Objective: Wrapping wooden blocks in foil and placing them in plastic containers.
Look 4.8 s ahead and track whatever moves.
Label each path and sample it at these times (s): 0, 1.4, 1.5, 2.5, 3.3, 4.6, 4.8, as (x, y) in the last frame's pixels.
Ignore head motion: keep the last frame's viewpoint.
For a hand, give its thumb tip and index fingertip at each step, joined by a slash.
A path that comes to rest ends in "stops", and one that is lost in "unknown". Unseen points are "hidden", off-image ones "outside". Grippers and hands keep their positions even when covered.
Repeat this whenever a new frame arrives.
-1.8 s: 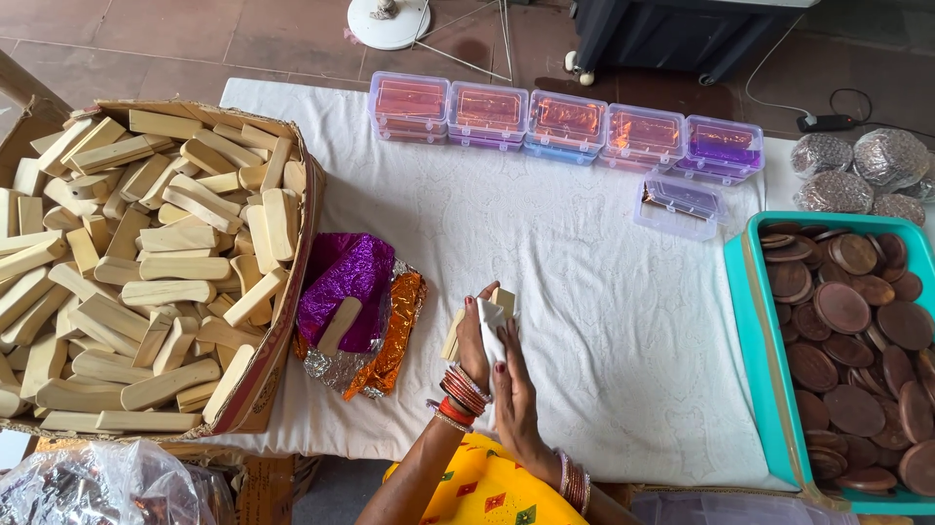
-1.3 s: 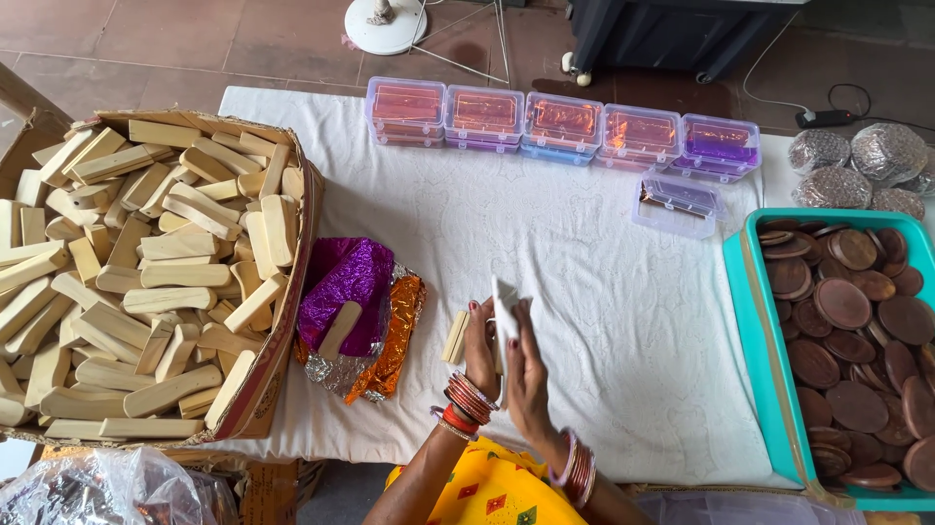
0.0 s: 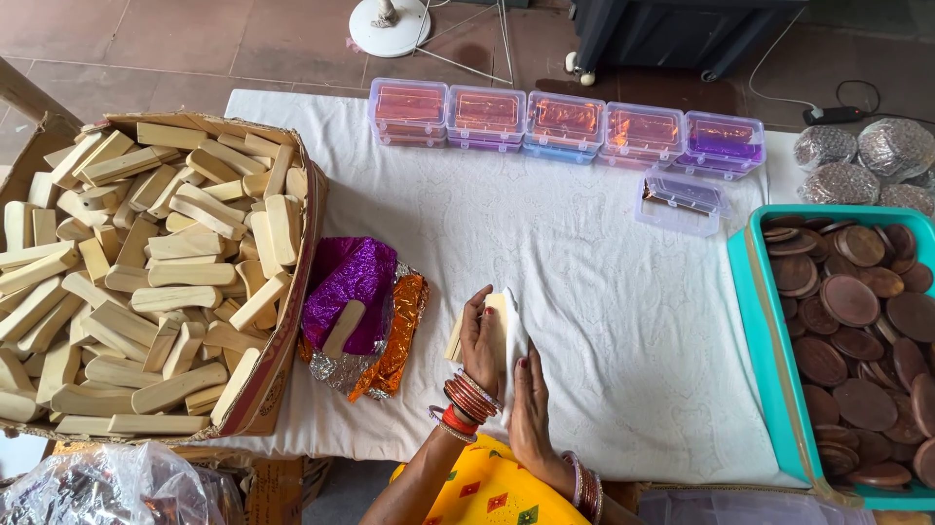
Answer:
pale wooden block: (495, 324) (536, 348) (541, 357) hidden (535, 356) (540, 347) (508, 303)
small white cloth: (513, 332) (546, 292) (555, 290) (518, 322) (548, 291) (560, 285) (519, 330)
left hand: (490, 311)/(489, 288) (522, 333)/(530, 310) (527, 335)/(537, 311) (500, 314)/(515, 296) (542, 343)/(541, 312) (538, 336)/(538, 300) (506, 309)/(499, 275)
right hand: (527, 368)/(529, 347) (569, 299)/(555, 277) (577, 291)/(561, 271) (524, 344)/(530, 312) (566, 298)/(560, 280) (575, 290)/(570, 266) (527, 357)/(533, 321)

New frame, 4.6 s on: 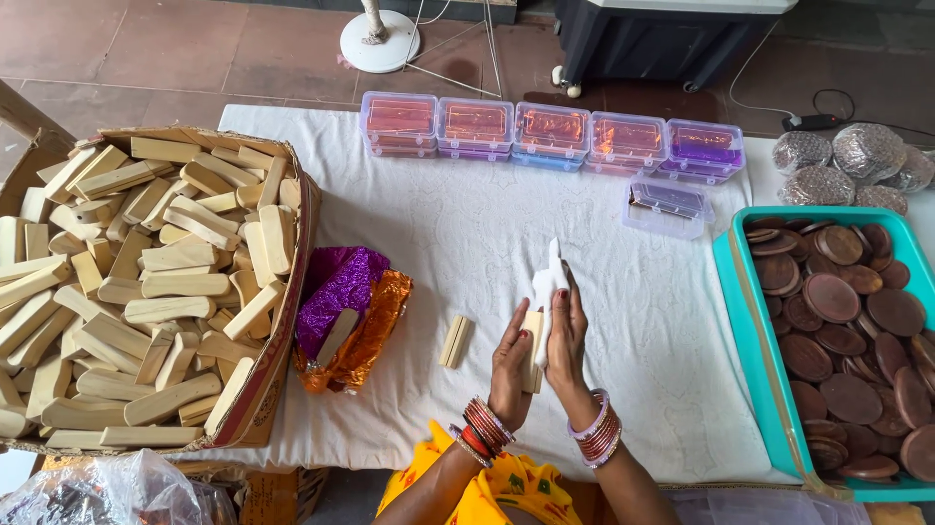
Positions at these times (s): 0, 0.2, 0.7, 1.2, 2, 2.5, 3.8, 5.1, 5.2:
pale wooden block: (532, 350) (500, 308) (526, 334) (538, 360) (527, 342) (543, 355) (523, 320) (505, 310) (503, 310)
small white cloth: (549, 289) (510, 334) (542, 304) (561, 291) (542, 320) (560, 292) (535, 298) (517, 308) (500, 340)
left hand: (529, 339)/(528, 304) (498, 314)/(490, 281) (523, 334)/(523, 298) (537, 347)/(541, 312) (521, 329)/(521, 295) (548, 347)/(542, 310) (518, 323)/(521, 293) (494, 319)/(511, 293) (480, 312)/(497, 286)
right hand: (564, 293)/(559, 270) (518, 360)/(524, 325) (548, 321)/(550, 293) (573, 300)/(572, 276) (557, 338)/(549, 322) (576, 297)/(577, 272) (542, 323)/(547, 286) (521, 340)/(531, 303) (507, 368)/(515, 330)

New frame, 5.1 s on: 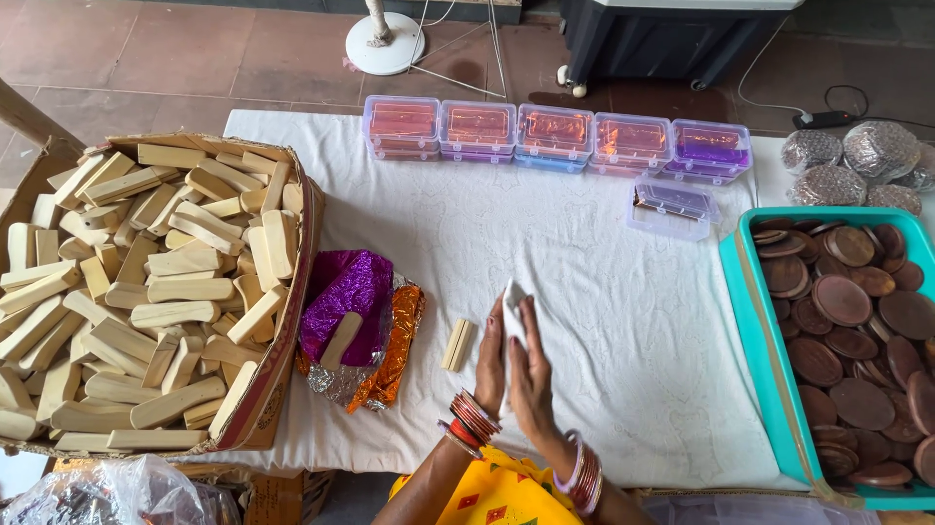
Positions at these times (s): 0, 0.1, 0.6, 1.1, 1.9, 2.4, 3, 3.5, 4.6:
pale wooden block: (501, 312) (500, 311) (517, 342) (532, 362) (510, 327) (516, 349) (529, 365) (480, 371) (461, 343)
small white cloth: (513, 309) (497, 342) (529, 304) (555, 288) (529, 332) (539, 289) (538, 292) (641, 349) (649, 349)
left hand: (490, 321)/(508, 294) (476, 314)/(493, 288) (501, 325)/(520, 300) (529, 347)/(535, 318) (520, 328)/(514, 293) (514, 336)/(525, 322) (525, 351)/(534, 356) (482, 362)/(479, 352) (339, 355)/(336, 325)
right hand: (518, 342)/(528, 305) (504, 370)/(511, 332) (535, 327)/(545, 294) (563, 297)/(569, 271) (535, 356)/(536, 327) (549, 301)/(551, 274) (549, 299)/(547, 276) (643, 339)/(660, 319) (379, 347)/(371, 337)

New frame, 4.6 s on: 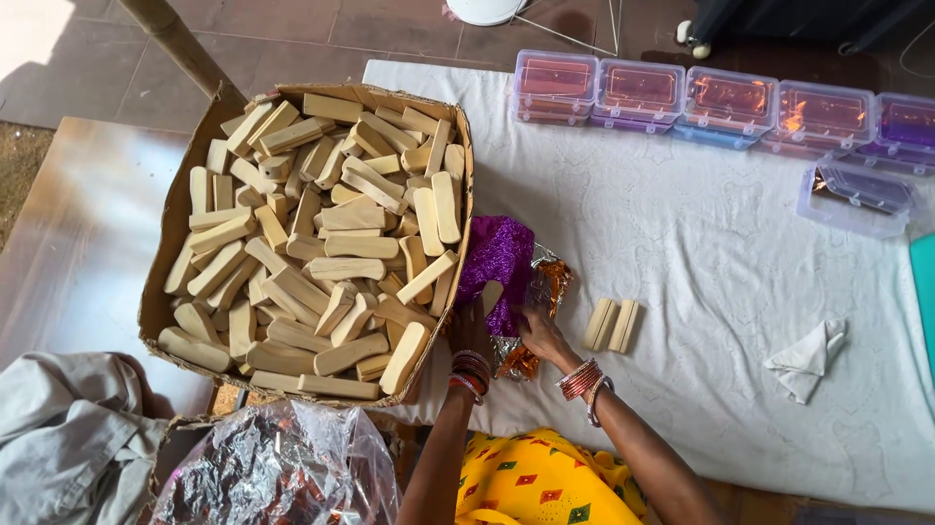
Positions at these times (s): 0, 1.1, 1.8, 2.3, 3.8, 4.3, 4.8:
pale wooden block: (599, 324) (599, 324) hidden hidden (782, 333) (793, 334) (793, 334)
purple and silver foil sheet: (498, 271) (655, 260) (767, 387) (732, 357) (749, 341) (699, 313) (698, 308)
left hand: (478, 325)/(477, 296) (608, 318)/(626, 278) (755, 298)/(739, 298) (706, 295)/(690, 294) (729, 280)/(716, 281) (654, 299)/(684, 267) (684, 334)/(683, 288)
right hand: (519, 322)/(509, 310) (651, 331)/(648, 304) (761, 321)/(759, 310) (734, 323)/(746, 298) (770, 354)/(770, 331) (655, 338)/(666, 305) (694, 334)/(718, 306)

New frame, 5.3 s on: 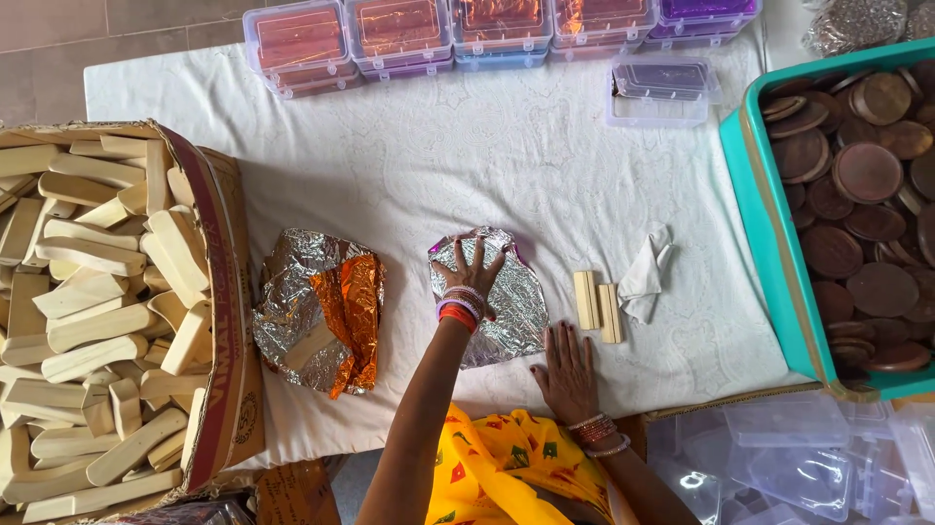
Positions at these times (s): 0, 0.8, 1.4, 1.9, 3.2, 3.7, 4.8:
pale wooden block: (609, 312) (609, 312) hidden hidden (601, 315) (535, 300) (476, 304)
pale wooden block: (586, 299) (586, 299) (582, 301) (568, 294) (487, 296) (487, 296) (482, 307)
purple and silver foil sheet: (489, 296) (493, 304) (493, 309) (493, 316) (492, 325) stops
left hand: (496, 324)/(505, 252) (499, 283)/(528, 253) (496, 314)/(503, 281) (488, 334)/(504, 304) (484, 345)/(491, 326) (471, 336)/(480, 327) (461, 320)/(456, 292)
right hand: (534, 367)/(552, 329) (485, 397)/(466, 367) (572, 307)/(584, 280) (572, 307)/(572, 269) (592, 315)/(608, 299) (538, 313)/(558, 275) (497, 312)/(488, 286)

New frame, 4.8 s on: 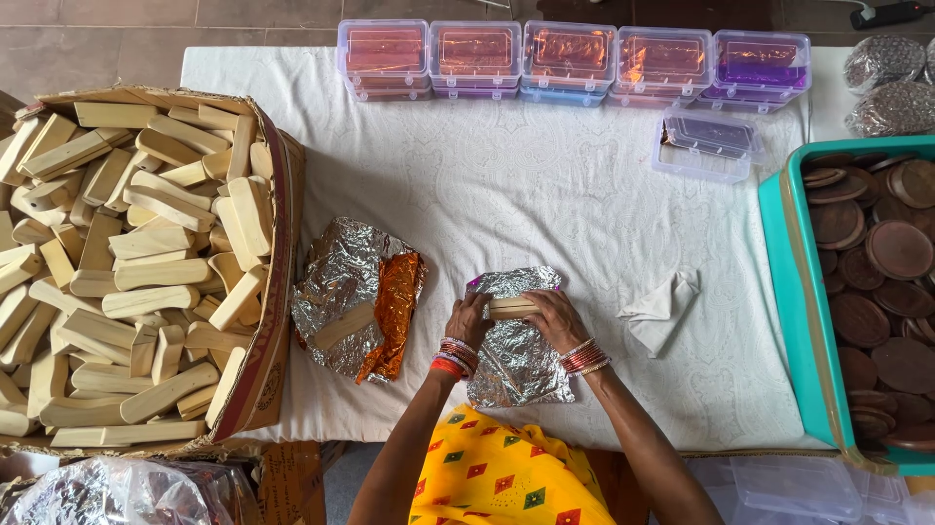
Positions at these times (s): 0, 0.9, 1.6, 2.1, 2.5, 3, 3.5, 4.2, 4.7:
left hand: (490, 323)/(490, 295) (474, 279)/(476, 278) (478, 305)/(479, 302) (492, 323)/(491, 302) (486, 316)/(488, 311) (477, 314)/(487, 312) (502, 288)/(493, 285) (517, 324)/(506, 314) (516, 332)/(507, 312)
right hand: (526, 319)/(522, 292) (526, 321)/(519, 292) (531, 330)/(526, 289) (543, 319)/(539, 302) (563, 315)/(552, 311) (521, 315)/(517, 300) (530, 316)/(518, 304) (507, 390)/(492, 358) (497, 411)/(478, 386)

